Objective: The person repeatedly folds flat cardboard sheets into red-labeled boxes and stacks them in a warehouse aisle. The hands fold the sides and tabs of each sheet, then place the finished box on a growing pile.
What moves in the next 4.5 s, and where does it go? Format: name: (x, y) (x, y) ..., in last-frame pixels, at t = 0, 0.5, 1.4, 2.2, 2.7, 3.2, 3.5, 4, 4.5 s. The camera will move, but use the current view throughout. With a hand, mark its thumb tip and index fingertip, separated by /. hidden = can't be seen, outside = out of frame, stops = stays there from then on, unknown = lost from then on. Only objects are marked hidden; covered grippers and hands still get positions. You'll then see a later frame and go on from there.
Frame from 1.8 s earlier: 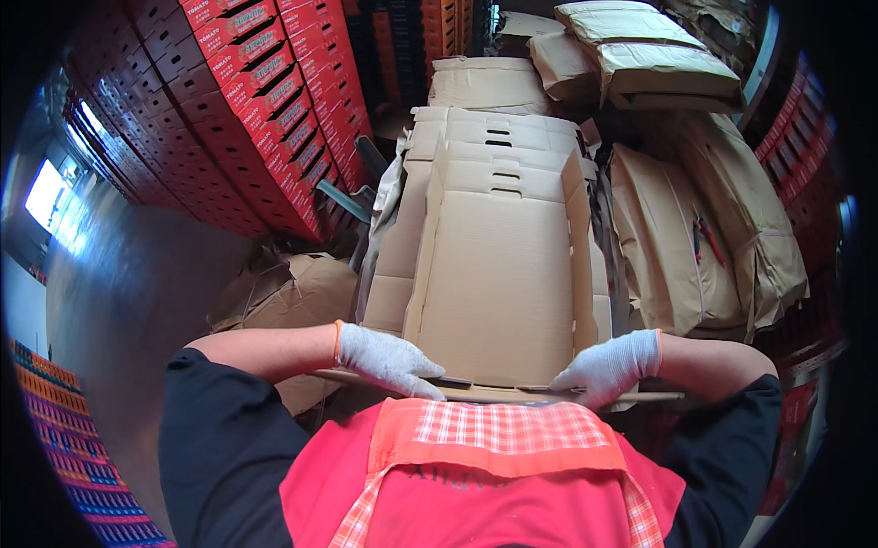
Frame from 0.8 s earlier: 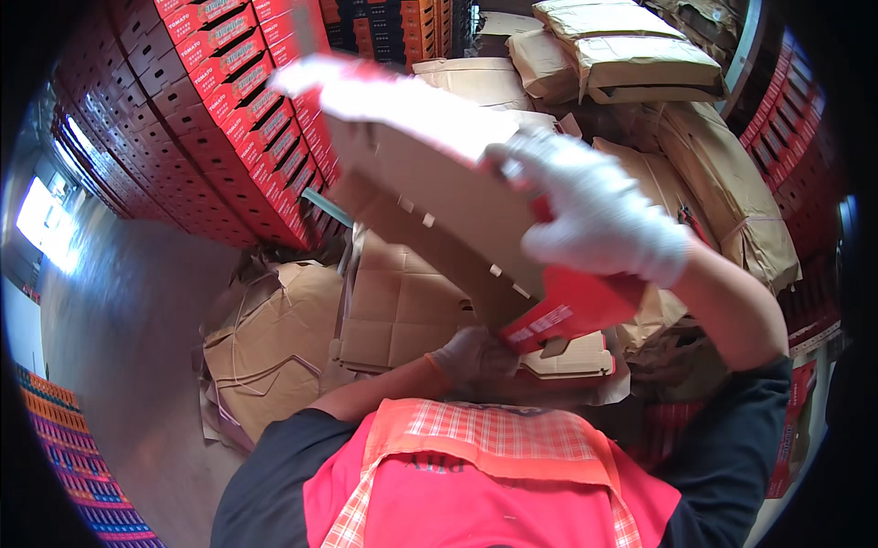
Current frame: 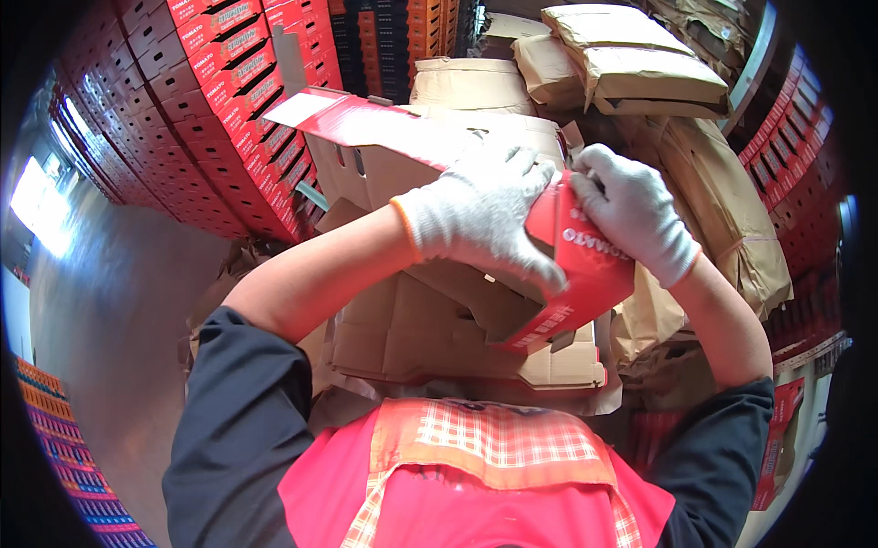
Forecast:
red-printed cardboard tomato box: (446, 233) (435, 215) (463, 233) (531, 178) (496, 178) (431, 229) (484, 254) (500, 266) (489, 252)
left hand: (541, 283)/(535, 171) (560, 270)/(526, 202) (378, 365)/(398, 239) (618, 332)/(563, 202) (527, 325)/(470, 222) (417, 329)/(430, 281) (360, 290)/(392, 271) (406, 371)/(426, 332) (392, 270)/(394, 250)
right hand: (585, 178)/(591, 170) (569, 165)/(584, 176) (564, 262)/(550, 263) (569, 234)/(579, 221) (494, 57)/(491, 69) (553, 212)/(551, 208) (556, 349)/(530, 320) (572, 366)/(565, 345) (560, 301)/(572, 269)

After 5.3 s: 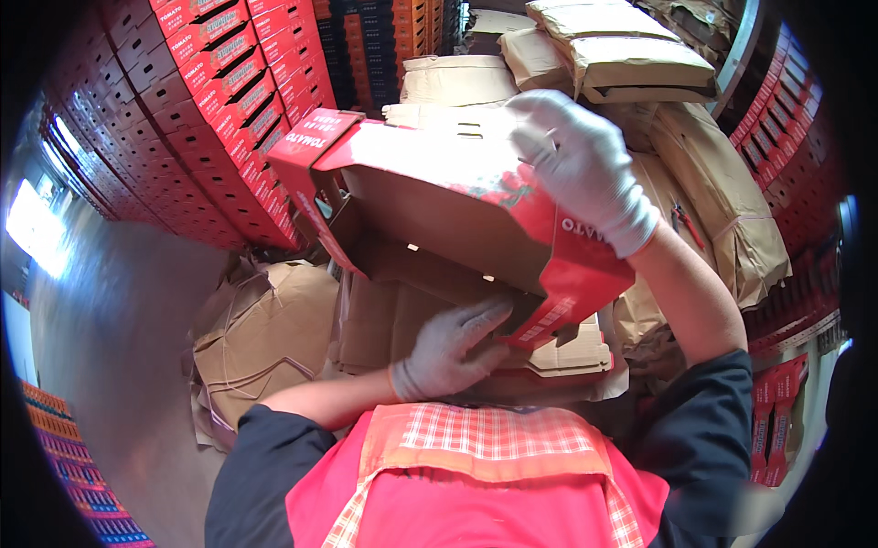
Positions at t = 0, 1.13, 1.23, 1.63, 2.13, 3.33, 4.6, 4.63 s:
red-printed cardboard tomato box: (453, 226) (458, 234) (464, 235) (467, 218) (564, 179) (526, 191) (621, 475) (620, 472)
left hand: (509, 356)/(510, 318) (551, 153)/(547, 93) (482, 122)/(494, 91) (372, 332)/(388, 228) (639, 301)/(634, 190) (556, 315)/(514, 203) (505, 474)/(511, 472) (514, 474)/(519, 472)
right hand: (512, 153)/(519, 119) (519, 199)/(519, 161) (510, 225)/(491, 152) (558, 244)/(553, 245) (653, 190)/(649, 159) (476, 152)/(448, 119) (573, 477)/(609, 477) (570, 478)/(604, 478)

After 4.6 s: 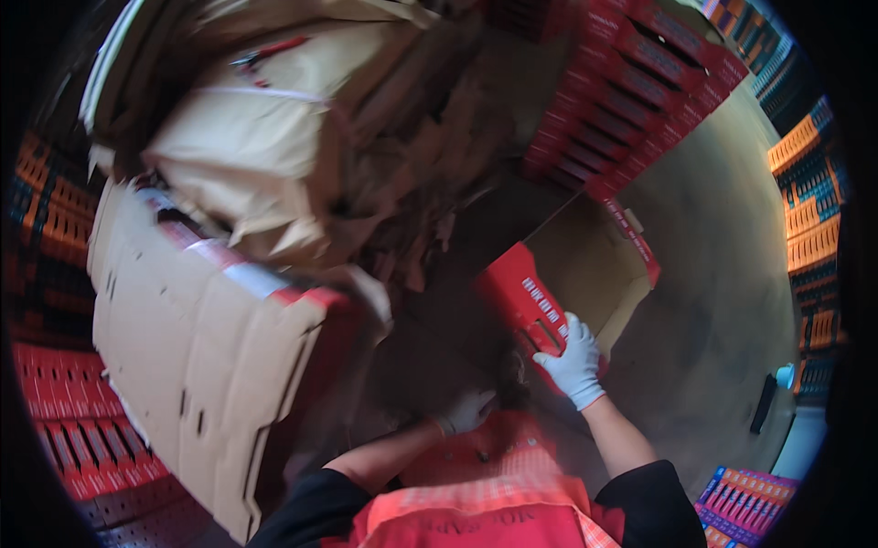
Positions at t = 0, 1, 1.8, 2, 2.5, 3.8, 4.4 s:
red-printed cardboard tomato box: (576, 281) (563, 275) (546, 266) (547, 262) (508, 292) hidden hidden
red-printed cardboard tomato box: (192, 349) (192, 349) (192, 349) (192, 349) (192, 349) (189, 337) (152, 361)
left hand: (491, 408)/(495, 396) (513, 346)/(521, 334) (526, 357)/(527, 346) (531, 383)/(541, 368) (396, 479)/(409, 472) (184, 375)/(161, 392) (147, 446)/(154, 458)
right hand: (535, 356)/(567, 311) (537, 342)/(551, 313) (539, 340)/(540, 312) (544, 339)/(543, 310) (428, 411)/(412, 398) (206, 378)/(180, 343) (166, 349)/(137, 338)

